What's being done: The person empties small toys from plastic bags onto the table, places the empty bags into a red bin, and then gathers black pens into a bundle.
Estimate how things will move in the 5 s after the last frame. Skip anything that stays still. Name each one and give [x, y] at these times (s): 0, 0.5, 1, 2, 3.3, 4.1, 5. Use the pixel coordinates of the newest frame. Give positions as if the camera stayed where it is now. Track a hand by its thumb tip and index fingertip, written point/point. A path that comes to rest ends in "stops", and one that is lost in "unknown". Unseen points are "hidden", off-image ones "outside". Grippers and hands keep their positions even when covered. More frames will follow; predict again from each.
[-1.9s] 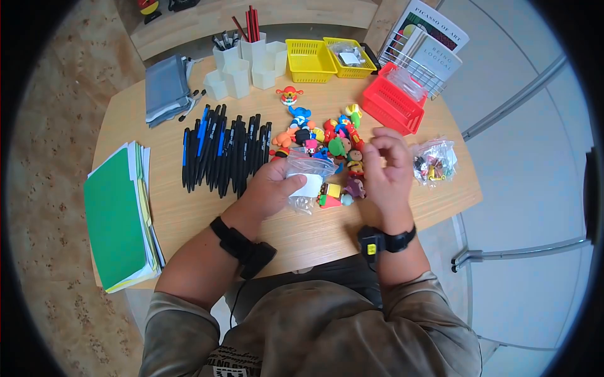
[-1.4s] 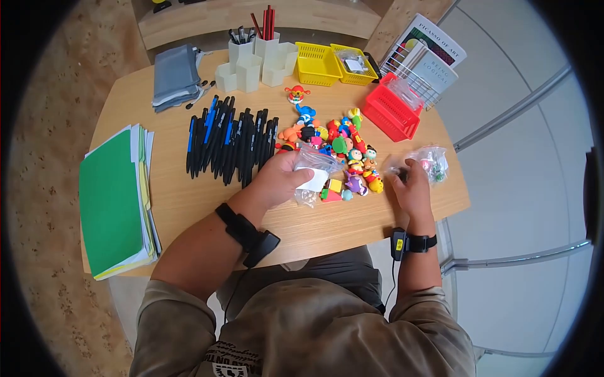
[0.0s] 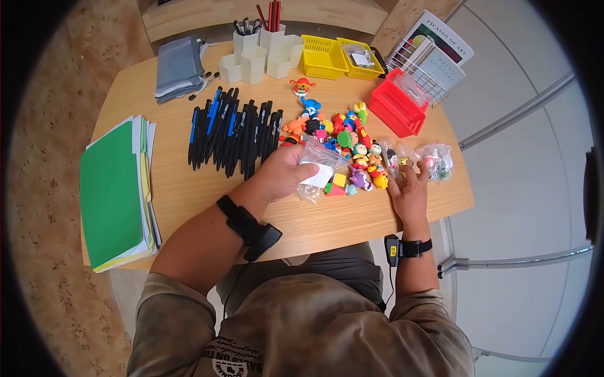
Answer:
stack of empty clear zip bags: [319, 170] [320, 169] [320, 169] [321, 167] [309, 156] [313, 146] [312, 143]
small zip bag with white label: [399, 158] [399, 157] [399, 137] [354, 104] [312, 141] hidden hidden
left hand: [317, 169]/[323, 158] [318, 168]/[324, 159] [319, 170]/[324, 160] [319, 166]/[325, 161] [298, 144]/[310, 144] [304, 142]/[321, 143] [292, 132]/[314, 142]
right hand: [392, 180]/[404, 165] [398, 175]/[403, 172] [413, 136]/[416, 143] [376, 89]/[374, 94] [320, 175]/[319, 167] [310, 187]/[309, 181] [307, 191]/[312, 188]

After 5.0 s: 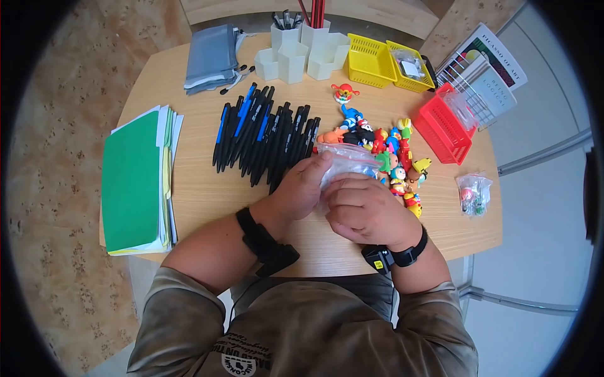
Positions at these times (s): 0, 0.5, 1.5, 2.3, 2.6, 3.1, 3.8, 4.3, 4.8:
stack of empty clear zip bags: [346, 167] [341, 180] [349, 184] [351, 191] [351, 190] [351, 193] stops
crumpled clear zip bags: [473, 195] [473, 195] [473, 195] [473, 195] [468, 193] [453, 194] [446, 191] stops
pink and white toy figure: [466, 194] [466, 194] [466, 194] [466, 194] [460, 194] [451, 194] [441, 189] stops
left hand: [327, 150]/[349, 162] [344, 171]/[357, 163] [349, 190]/[358, 182] [351, 187]/[360, 176] [347, 185]/[353, 175] [348, 189]/[357, 178] stops
right hand: [332, 220]/[339, 219] [346, 197]/[359, 183] [345, 186]/[354, 164] [395, 150]/[403, 149] [479, 170]/[492, 165] [442, 208]/[463, 195] [439, 214]/[449, 203] [445, 206]/[450, 198] [448, 205]/[449, 201]

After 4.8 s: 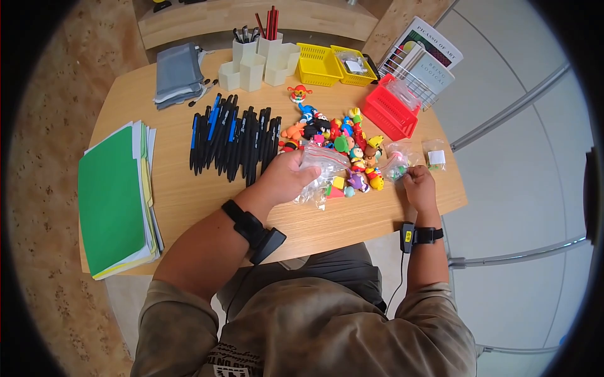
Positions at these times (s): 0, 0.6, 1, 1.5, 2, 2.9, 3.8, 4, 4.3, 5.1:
stack of empty clear zip bags: [322, 173] [321, 173] [321, 173] [322, 174] [322, 173] [324, 172] [316, 162] [310, 163] [315, 162] [316, 159]
crumpled clear zip bags: [398, 161] [403, 166] [393, 166] [396, 169] [392, 167] [397, 142] [342, 116] [311, 155] [320, 156] [325, 162]
pink and white toy figure: [396, 156] hidden hidden hidden hidden [392, 131] [309, 107] stops
left hand: [319, 170]/[323, 161] [320, 171]/[321, 163] [317, 170]/[316, 165] [318, 171]/[317, 164] [320, 170]/[319, 164] [320, 170]/[322, 162] [315, 159]/[322, 154] [309, 150]/[318, 142] [303, 147]/[315, 142] [305, 151]/[316, 137]
right hand: [407, 174]/[407, 170] [420, 163]/[424, 163] [406, 157]/[409, 152] [401, 177]/[413, 159] [396, 170]/[402, 164] [413, 130]/[415, 130] [354, 130]/[362, 130] [313, 195]/[317, 187] [313, 193]/[319, 185] [341, 159]/[360, 137]

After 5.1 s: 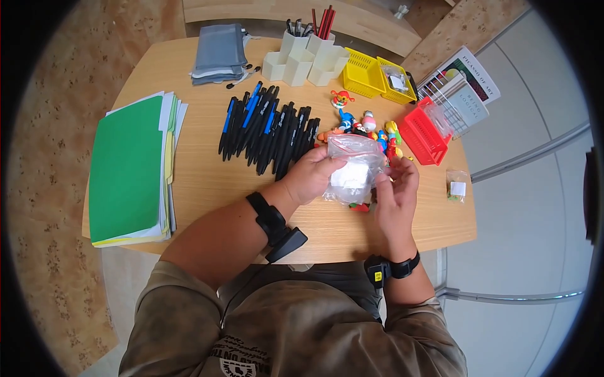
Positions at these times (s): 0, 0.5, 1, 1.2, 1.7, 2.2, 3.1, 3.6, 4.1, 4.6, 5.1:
stack of empty clear zip bags: [352, 170] [349, 169] [355, 170] [355, 172] [355, 176] [354, 176] [353, 176] [353, 178] [353, 183] stops
crumpled clear zip bags: [361, 175] [413, 202] [357, 191] [353, 192] [354, 188] [354, 189] [350, 193] [349, 196] hidden hidden hidden
left hand: [344, 160]/[356, 148] [341, 161]/[353, 147] [352, 167]/[364, 164] [358, 183]/[367, 167] [352, 183]/[361, 173] [352, 183]/[363, 169] [358, 188]/[364, 169] [355, 189]/[361, 169] [355, 198]/[362, 170] [352, 187]/[362, 173] [352, 187]/[360, 172]
right hand: [377, 176]/[398, 157] [439, 190]/[442, 190] [359, 184]/[365, 178] [360, 178]/[364, 177] [364, 192]/[371, 177] [362, 192]/[374, 179] [363, 191]/[363, 179] [365, 183]/[369, 176] [370, 179]/[371, 170] [423, 167]/[433, 159] [444, 195]/[456, 189]

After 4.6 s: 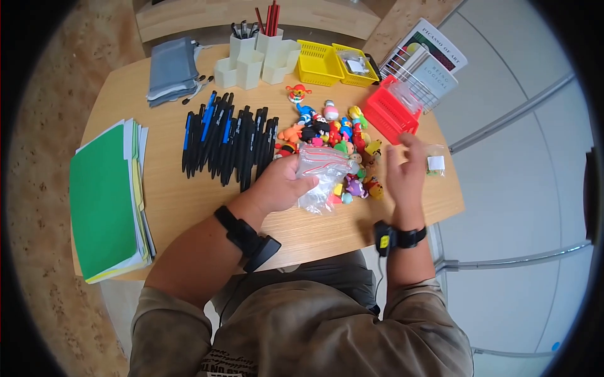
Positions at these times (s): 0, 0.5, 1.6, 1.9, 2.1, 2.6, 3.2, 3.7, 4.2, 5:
stack of empty clear zip bags: [324, 176] [322, 177] [325, 176] [320, 170] [312, 169] [308, 158] [316, 173] [391, 108] [390, 114] [390, 114]
small zip bag with white label: [435, 162] [429, 165] [362, 122] [375, 98] [309, 146] [306, 152] hidden hidden hidden hidden
left hand: [317, 182]/[326, 166] [318, 182]/[324, 165] [316, 181]/[322, 165] [312, 174]/[320, 158] [305, 161]/[315, 148] [310, 159]/[320, 146] [322, 174]/[331, 155] [327, 192]/[327, 179] [320, 177]/[320, 164] [319, 196]/[313, 171]
right hand: [391, 148]/[400, 139] [423, 172]/[435, 164] [383, 119]/[384, 119] [400, 109]/[400, 110] [336, 171]/[347, 176] [318, 195]/[326, 189] [330, 162]/[327, 148] [395, 106]/[400, 102] [378, 154]/[378, 127] [350, 156]/[357, 135]

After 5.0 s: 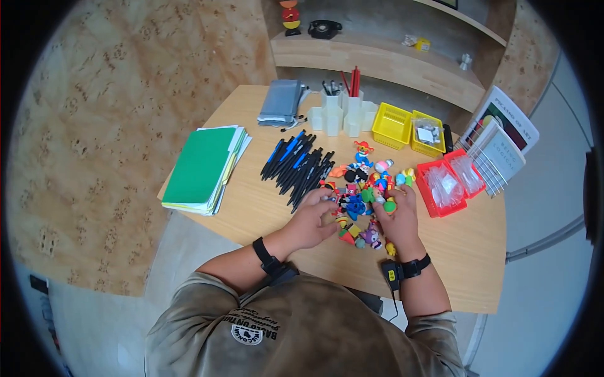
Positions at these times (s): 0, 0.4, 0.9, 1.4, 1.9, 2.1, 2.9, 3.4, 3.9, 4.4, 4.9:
left hand: [336, 227]/[337, 207] [304, 170]/[287, 153] [265, 183]/[246, 159] [215, 199]/[208, 176] [282, 234]/[286, 203] outside outside/[323, 367] outside outside/[334, 358] [305, 287]/[306, 301] [322, 203]/[323, 199]

